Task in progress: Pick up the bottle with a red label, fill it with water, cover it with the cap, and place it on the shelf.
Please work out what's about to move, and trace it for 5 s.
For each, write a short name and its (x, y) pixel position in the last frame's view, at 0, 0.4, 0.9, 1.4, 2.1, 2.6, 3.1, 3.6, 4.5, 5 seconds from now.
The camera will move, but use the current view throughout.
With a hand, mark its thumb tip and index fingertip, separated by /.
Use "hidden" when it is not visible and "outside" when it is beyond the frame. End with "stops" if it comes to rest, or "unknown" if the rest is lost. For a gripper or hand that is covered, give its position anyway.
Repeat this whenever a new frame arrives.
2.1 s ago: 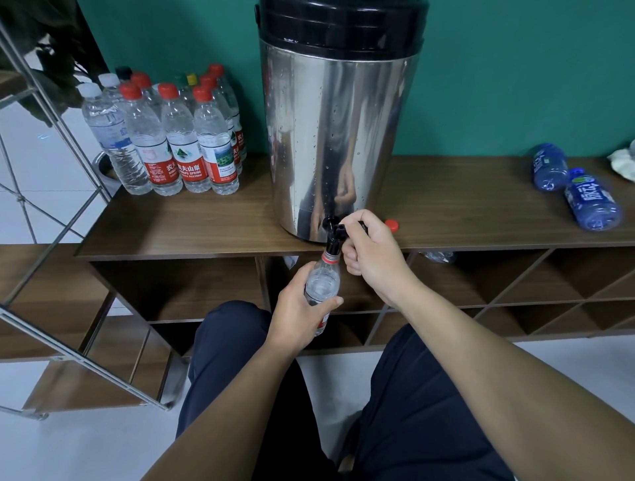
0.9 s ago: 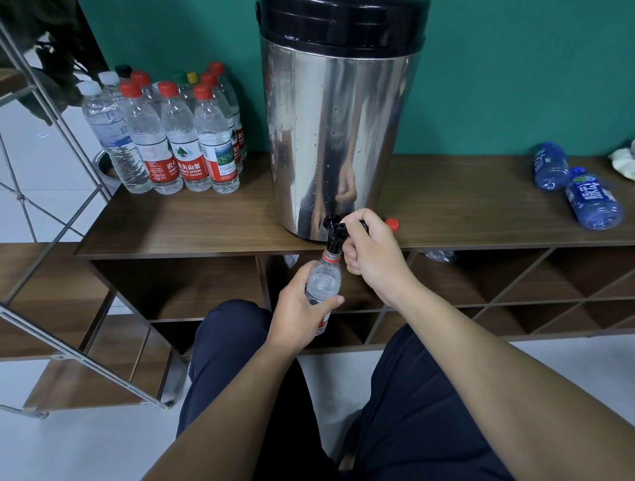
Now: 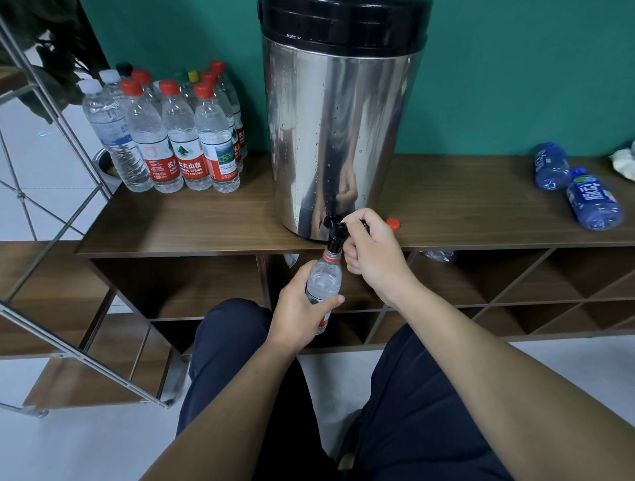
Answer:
clear bottle with red label: (322, 288) (323, 288) (323, 288) (324, 287) (324, 288) (323, 288) (323, 289) (334, 296) (353, 298) (337, 294)
red bottle cap: (393, 224) (393, 224) (393, 224) (393, 224) (393, 224) (393, 224) (392, 225) (391, 226) (379, 237) (358, 248)
black dispenser tap lever: (359, 225) (359, 225) (358, 225) (358, 226) (359, 227) (359, 227) (342, 212) stops
left hand: (343, 298)/(330, 264) (343, 298)/(329, 263) (342, 298)/(329, 263) (342, 298)/(330, 264) (342, 298)/(330, 264) (343, 297)/(329, 263) (342, 298)/(328, 264) (353, 304)/(336, 275) (372, 313)/(363, 277) (358, 309)/(348, 260)
right hand: (349, 221)/(345, 229) (348, 221)/(345, 230) (348, 221)/(344, 230) (349, 222)/(344, 229) (350, 222)/(342, 229) (350, 220)/(341, 224) (329, 215)/(331, 220) (383, 232)/(388, 222) (381, 242)/(379, 236) (367, 249)/(340, 237)

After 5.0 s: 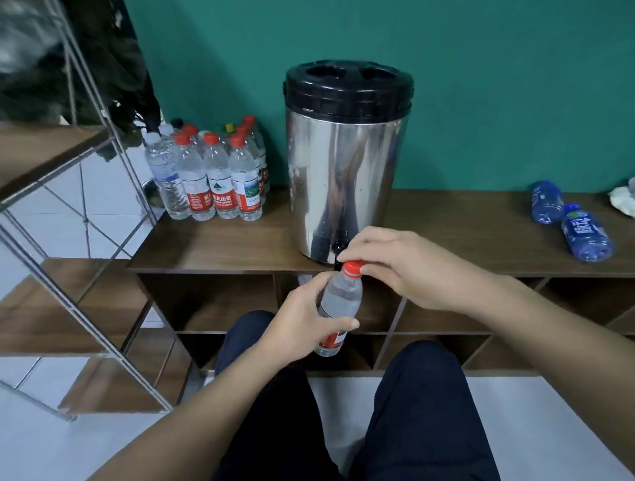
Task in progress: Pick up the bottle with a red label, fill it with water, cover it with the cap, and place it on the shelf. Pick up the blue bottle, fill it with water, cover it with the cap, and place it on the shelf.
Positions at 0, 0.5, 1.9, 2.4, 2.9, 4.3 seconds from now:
clear bottle with red label: (339, 307) (280, 272) (193, 208) (193, 212) (193, 212) hidden
red bottle cap: (353, 267) (280, 218) (176, 165) (176, 168) (176, 168) hidden
blue bottle with blue cap: (585, 234) (585, 234) (585, 234) (585, 234) (585, 234) (555, 206)
left hand: (356, 320)/(349, 278) (297, 283)/(289, 244) (209, 208)/(189, 187) (192, 187)/(158, 162) (470, 213)/(464, 199) (565, 192)/(552, 196)
right hand: (361, 267)/(340, 258) (267, 225)/(284, 217) (172, 169)/(178, 172) (224, 175)/(230, 192) (490, 200)/(483, 195) (540, 231)/(569, 207)

